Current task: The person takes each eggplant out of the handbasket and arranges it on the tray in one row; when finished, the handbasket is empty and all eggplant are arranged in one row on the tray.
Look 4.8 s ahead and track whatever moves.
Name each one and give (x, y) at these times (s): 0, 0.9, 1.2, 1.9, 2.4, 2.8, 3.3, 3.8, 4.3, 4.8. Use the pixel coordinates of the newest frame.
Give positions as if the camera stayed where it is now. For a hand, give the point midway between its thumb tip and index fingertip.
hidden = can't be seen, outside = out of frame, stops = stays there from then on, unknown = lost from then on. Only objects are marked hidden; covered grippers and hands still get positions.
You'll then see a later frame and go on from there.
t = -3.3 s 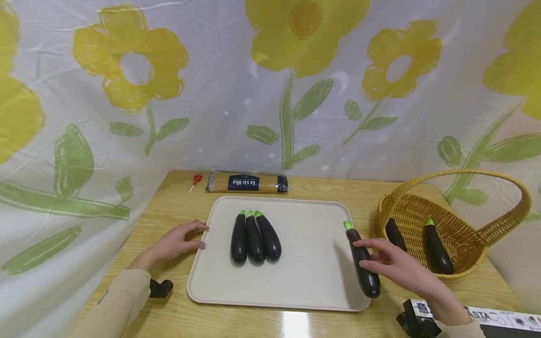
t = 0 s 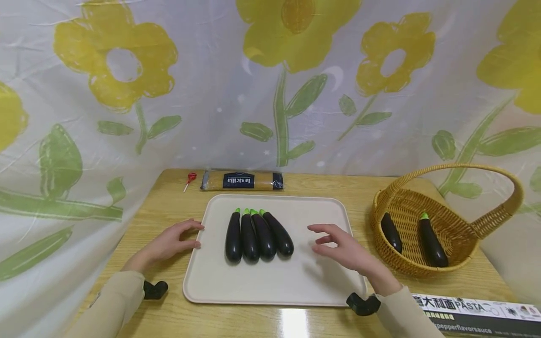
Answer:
dark purple eggplant with green stem: (432, 241) (432, 241) (432, 241) (426, 237) (421, 234) (422, 236) (422, 234) (417, 228) (418, 241) (410, 259)
right hand: (304, 236) (413, 205) unknown

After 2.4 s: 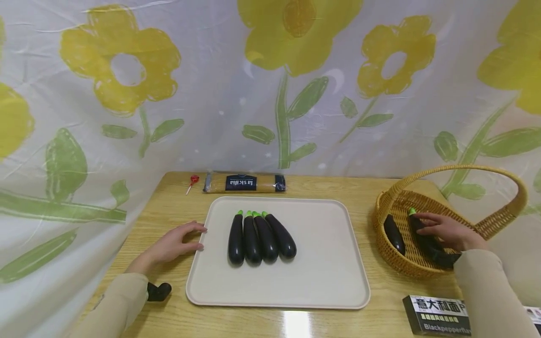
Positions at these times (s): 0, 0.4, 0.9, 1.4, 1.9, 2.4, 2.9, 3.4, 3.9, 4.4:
dark purple eggplant with green stem: (424, 236) (425, 238) (426, 236) (420, 230) (422, 242) (413, 260) (378, 258) (339, 247) (316, 238) (305, 233)
right hand: (405, 223) (405, 227) (405, 223) (399, 215) (404, 226) (393, 243) (358, 244) (323, 235) (300, 229) (290, 224)

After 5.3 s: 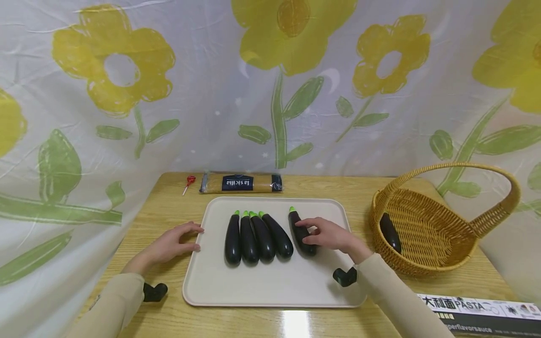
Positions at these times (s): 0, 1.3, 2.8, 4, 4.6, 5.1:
dark purple eggplant with green stem: (390, 234) (390, 234) (390, 234) (390, 234) (391, 234) (402, 233)
right hand: (293, 232) (289, 233) (389, 211) (382, 211) (377, 217) (384, 217)

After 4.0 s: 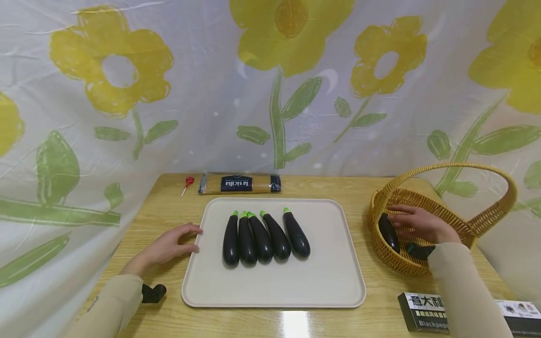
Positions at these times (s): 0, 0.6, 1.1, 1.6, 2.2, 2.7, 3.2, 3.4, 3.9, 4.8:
dark purple eggplant with green stem: (389, 234) (390, 234) (400, 233) (401, 236) (412, 234) (403, 265) (355, 247) (342, 246) (322, 236) (315, 233)
right hand: (381, 211) (376, 217) (382, 217) (382, 222) (398, 221) (387, 248) (339, 237) (326, 235) (306, 227) (304, 228)

